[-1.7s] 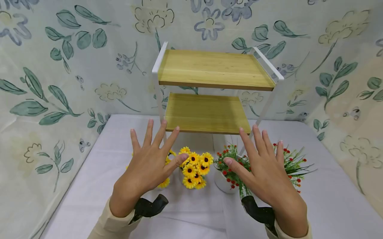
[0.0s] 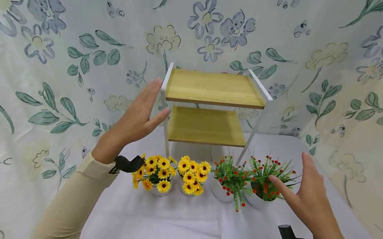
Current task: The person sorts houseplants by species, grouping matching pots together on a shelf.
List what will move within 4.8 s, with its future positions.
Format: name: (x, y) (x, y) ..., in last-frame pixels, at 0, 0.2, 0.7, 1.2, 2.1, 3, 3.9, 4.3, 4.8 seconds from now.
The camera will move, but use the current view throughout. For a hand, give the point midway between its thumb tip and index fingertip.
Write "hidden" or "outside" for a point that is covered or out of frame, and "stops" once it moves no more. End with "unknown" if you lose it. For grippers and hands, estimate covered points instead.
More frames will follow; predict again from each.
red-flowered plant in smooth round white pot: (264, 185) (264, 185) (264, 185) (264, 185) (264, 185) (261, 184) (263, 184) (266, 184) (282, 181)
left hand: (166, 95) (169, 89) (172, 77) (174, 78) (174, 78) (173, 82) stops
right hand: (293, 165) (294, 169) (298, 179) (296, 187) (283, 196) (267, 186) (267, 187) (269, 188) (282, 181)

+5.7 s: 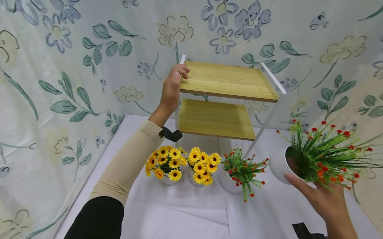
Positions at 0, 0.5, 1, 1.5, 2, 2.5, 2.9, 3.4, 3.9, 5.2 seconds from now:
red-flowered plant in smooth round white pot: (303, 161) (305, 147) (296, 131) (286, 113) (278, 92) (257, 65) (237, 55) (222, 50) (213, 51) (211, 54)
right hand: (302, 161) (304, 147) (297, 133) (286, 115) (278, 94) (254, 69) (236, 59) (226, 54) (218, 54) (215, 56)

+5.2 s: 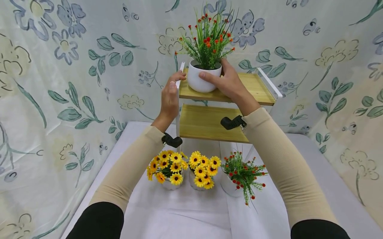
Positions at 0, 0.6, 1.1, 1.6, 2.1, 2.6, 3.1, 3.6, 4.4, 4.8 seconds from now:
right hand: (210, 65) (212, 64) (212, 66) (222, 63) (240, 65) (249, 72) (257, 87) (274, 106) (285, 132) (282, 141)

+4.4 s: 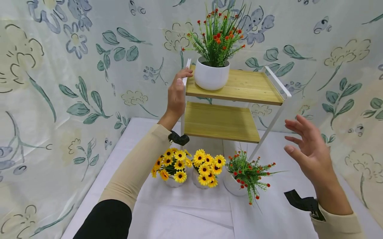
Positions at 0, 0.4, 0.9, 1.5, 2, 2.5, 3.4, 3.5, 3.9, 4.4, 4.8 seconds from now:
right hand: (294, 133) (291, 142) (291, 153) (297, 160) (295, 167) (285, 172) (264, 179) (263, 179) (257, 183) (254, 181) (251, 180)

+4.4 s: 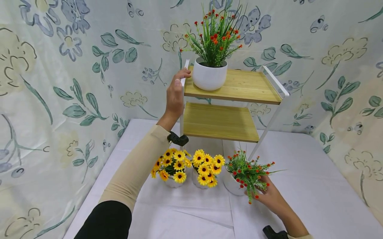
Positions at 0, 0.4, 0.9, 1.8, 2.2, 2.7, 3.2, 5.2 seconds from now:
red-flowered plant in ribbed white pot: (241, 173) (241, 173) (241, 173) (242, 173) (243, 173) (246, 174) (251, 173) (297, 145)
right hand: (253, 180) (250, 179) (247, 178) (251, 180) (250, 179) (254, 180) (259, 177) (300, 155)

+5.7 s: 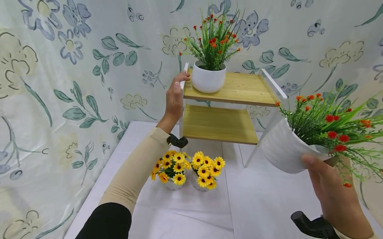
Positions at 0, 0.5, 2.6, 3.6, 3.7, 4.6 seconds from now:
red-flowered plant in ribbed white pot: (301, 136) (308, 124) hidden (262, 57) (262, 57) (257, 63)

